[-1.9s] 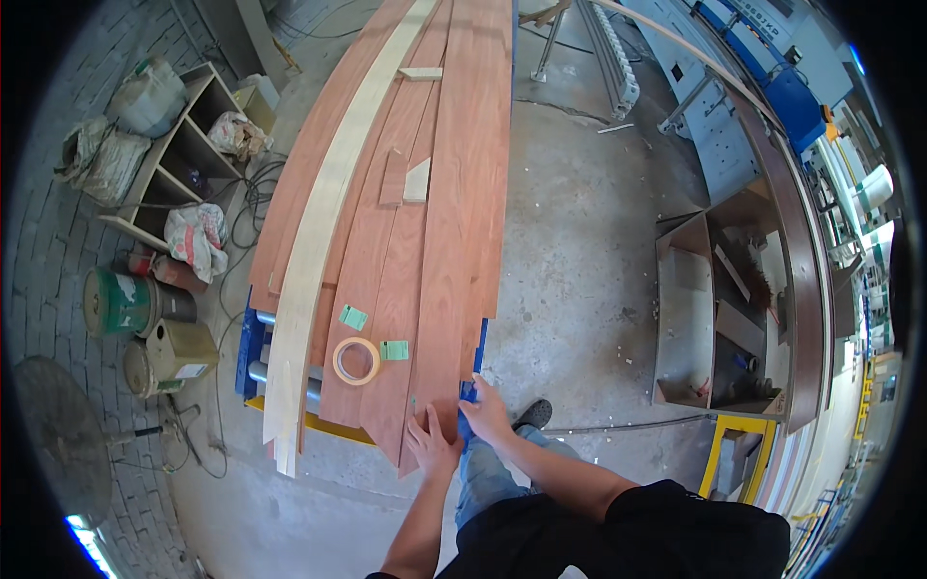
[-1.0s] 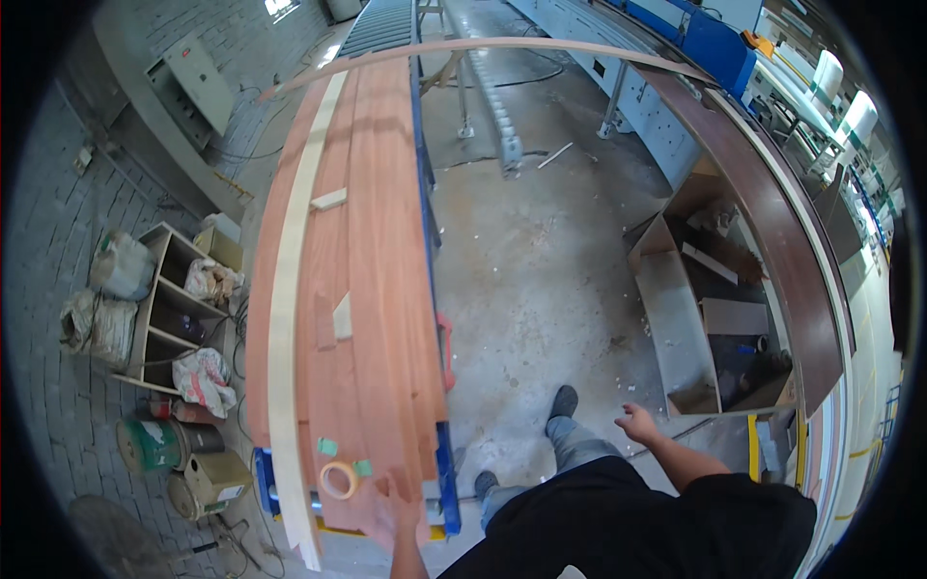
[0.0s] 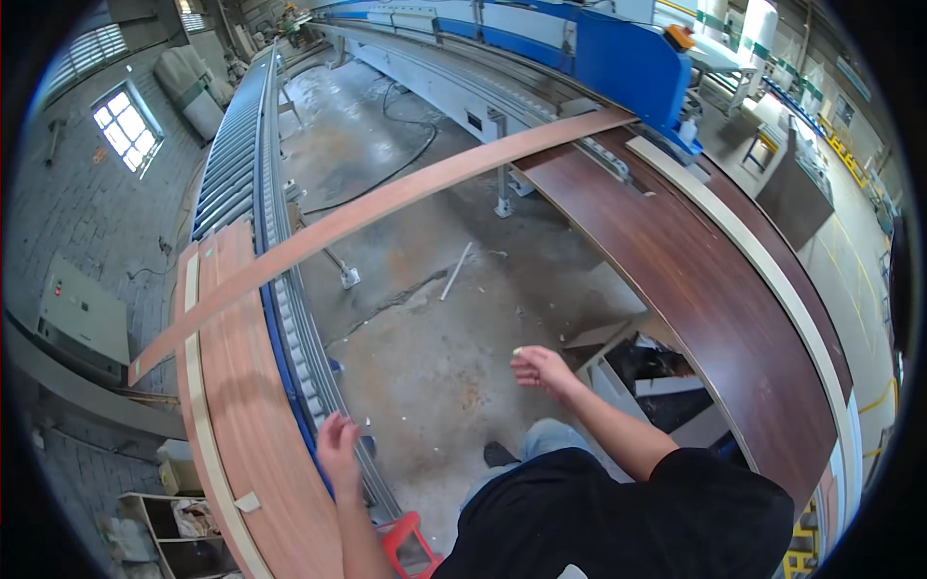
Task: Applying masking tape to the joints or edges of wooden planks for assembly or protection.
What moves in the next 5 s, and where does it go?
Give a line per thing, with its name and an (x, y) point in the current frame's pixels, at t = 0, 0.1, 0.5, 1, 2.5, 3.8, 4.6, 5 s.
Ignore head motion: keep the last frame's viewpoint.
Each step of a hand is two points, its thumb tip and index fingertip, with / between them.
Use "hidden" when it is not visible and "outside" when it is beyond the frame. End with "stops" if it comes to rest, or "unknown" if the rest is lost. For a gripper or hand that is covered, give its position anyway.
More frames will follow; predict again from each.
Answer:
reddish plank with green label: (374, 206) (374, 206) (384, 222) (376, 268) (327, 469) (322, 468) (315, 450) (330, 512)
left hand: (345, 427)/(336, 414) (347, 372)/(341, 361) (229, 342)/(235, 344) (226, 333)/(233, 330) outside (328, 546)/(331, 545) (333, 548)/(340, 540) (329, 542)/(344, 536)
right hand: (521, 351)/(515, 353) (507, 299)/(500, 303) (484, 171)/(477, 181) (467, 194)/(467, 193) (229, 314)/(229, 318) (240, 335)/(244, 341) (251, 332)/(258, 332) (273, 413)/(268, 417)

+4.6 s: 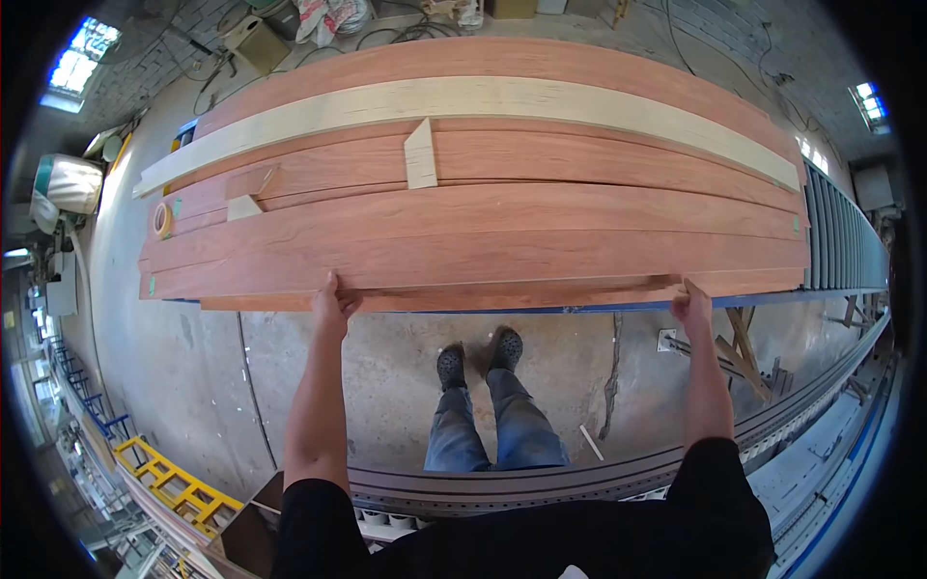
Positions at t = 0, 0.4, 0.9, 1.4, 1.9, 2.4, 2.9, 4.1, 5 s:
reddish plank with green label: (492, 261) (400, 241) (400, 241) (400, 241) (400, 241) (235, 262) (241, 250) stops
pale plank with taped mitred end: (478, 96) (478, 96) (478, 96) (478, 96) (478, 96) (478, 96) (478, 96) (208, 151) (205, 154)
small pale wood offcut: (420, 155) (420, 155) (420, 155) (420, 155) (445, 138) (400, 159) (354, 164) stops
left hand: (330, 271)/(342, 281) (336, 285)/(344, 299) (263, 457)/(271, 454) (305, 505)/(309, 504) (182, 344)/(197, 353) (177, 292)/(186, 290) (147, 257)/(143, 251) (158, 196)/(152, 177) (158, 194)/(150, 176)
right hand: (685, 278)/(679, 285) (557, 299)/(556, 282) (355, 336)/(355, 309) (386, 234)/(418, 209) (445, 150)/(472, 141) (414, 173)/(417, 145) (236, 178)/(241, 160) (181, 174)/(187, 149) (180, 174)/(184, 150)

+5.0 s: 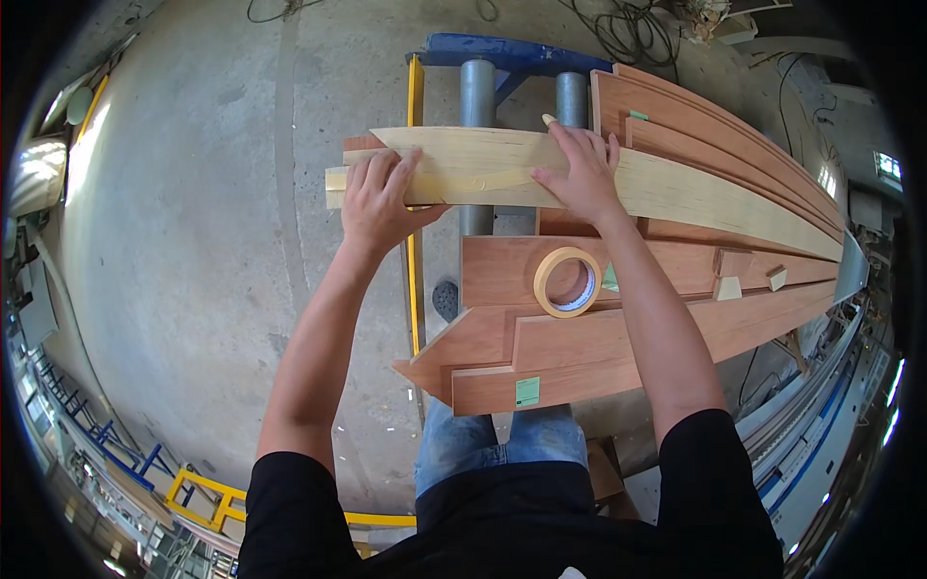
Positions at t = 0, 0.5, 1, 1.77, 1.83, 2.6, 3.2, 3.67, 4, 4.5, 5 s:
pale plank with taped mitred end: (666, 190) (667, 192) (664, 189) (663, 188) (664, 188) outside stops
left hand: (440, 200)/(419, 149) (436, 198)/(400, 145) (343, 174)/(340, 167) (410, 167)/(362, 136) (408, 166)/(364, 135) (421, 360)/(432, 328) (611, 573)/(615, 561) (572, 552)/(579, 540) (541, 567)/(548, 564) outside outside
right hand: (534, 173)/(551, 121) (536, 173)/(557, 121) (525, 174)/(548, 121) (518, 178)/(548, 120) (518, 178)/(548, 120) (481, 423)/(478, 390) outside outside outside outside outside

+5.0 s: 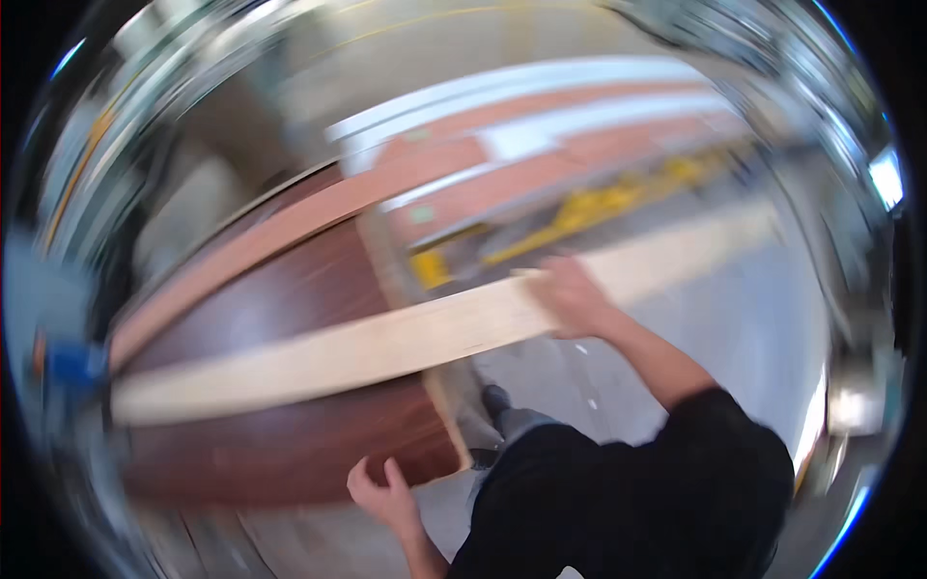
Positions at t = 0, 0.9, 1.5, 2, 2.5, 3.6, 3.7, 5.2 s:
pale plank with taped corner piece: (456, 326) (391, 456) (371, 457) (353, 451) (444, 414) (634, 325) (637, 322) (613, 340)
left hand: (389, 464)/(363, 461) (391, 426)/(390, 415) (408, 449)/(429, 447) (376, 483)/(347, 481) (434, 471)/(440, 451) (707, 331)/(698, 329) (709, 327)/(700, 325) (708, 273)/(702, 273)
right hand: (547, 329)/(535, 289) (601, 418)/(593, 378) (607, 402)/(592, 353) (418, 454)/(382, 406) (470, 503)/(456, 485) (717, 269)/(711, 255) (716, 269)/(710, 255) (689, 226)/(678, 225)

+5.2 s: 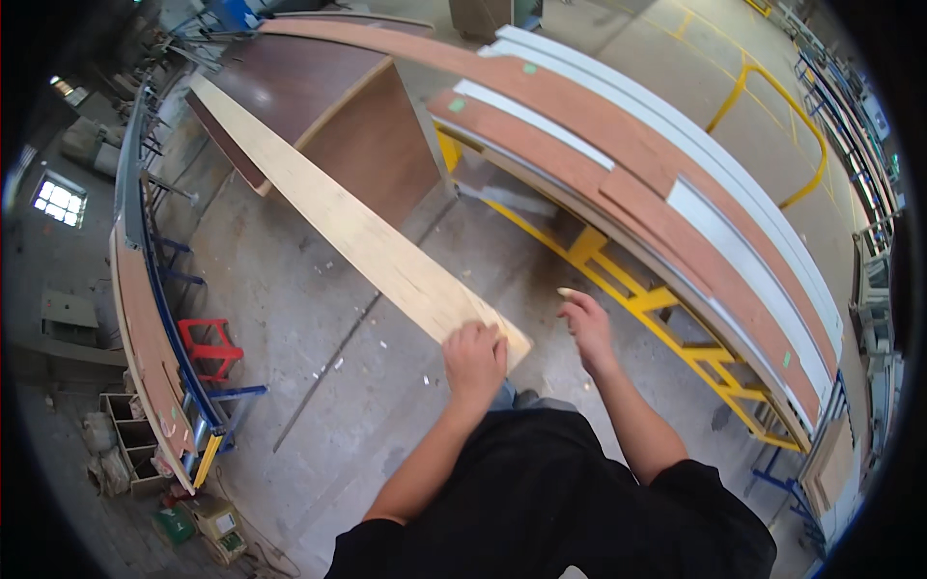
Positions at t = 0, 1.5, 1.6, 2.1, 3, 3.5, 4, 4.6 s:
reddish plank with pointed end: (485, 72) (502, 149) (520, 151) (500, 152) (318, 292) (249, 362) (207, 370) (194, 401)
pale plank with taped corner piece: (348, 224) (276, 125) stops
left hand: (502, 342)/(495, 329) (621, 193)/(617, 195) (640, 214)/(634, 215) (559, 175)/(569, 171) (415, 446)/(423, 425) (264, 428)/(274, 424) (210, 415)/(219, 412) (194, 456)/(203, 452)
right hand: (568, 302)/(563, 290) (783, 302)/(781, 299) (778, 282)/(777, 279) (730, 307)/(726, 315) (666, 483)/(674, 470) (474, 516)/(497, 504) (305, 522)/(330, 523) (208, 493)/(218, 490)

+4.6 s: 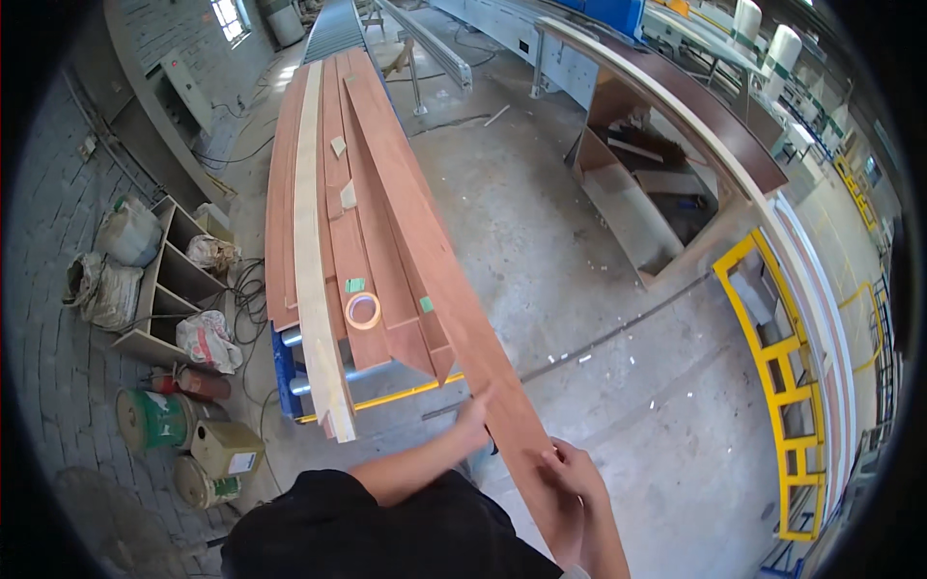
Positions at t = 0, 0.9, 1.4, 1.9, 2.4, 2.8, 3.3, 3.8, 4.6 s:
roll of masking tape: (362, 310) (367, 313) (468, 338) (678, 305) (747, 185) (749, 170) stops
reddish plank with pointed end: (456, 304) (396, 222) (393, 172) (393, 172) (393, 172) (393, 172) (393, 172) hidden hidden
pale plank with taped corner piece: (717, 152) (717, 152) (717, 152) (717, 152) (717, 152) (717, 152) (717, 152) (736, 263) (781, 278)
left hand: (494, 385)/(503, 385) (368, 335)/(367, 325) (465, 351)/(461, 348) (673, 315)/(669, 314) (750, 200)/(745, 197) (751, 183)/(750, 179) (779, 224)/(779, 214) (771, 234)/(773, 229) (821, 341)/(821, 340)
right hand: (548, 455)/(550, 452) (436, 289)/(449, 303) (521, 388)/(522, 380) (694, 330)/(693, 327) (748, 310)/(750, 309) (778, 305)/(779, 303) (810, 282)/(810, 281) (836, 329)/(839, 328) (824, 358)/(829, 356)

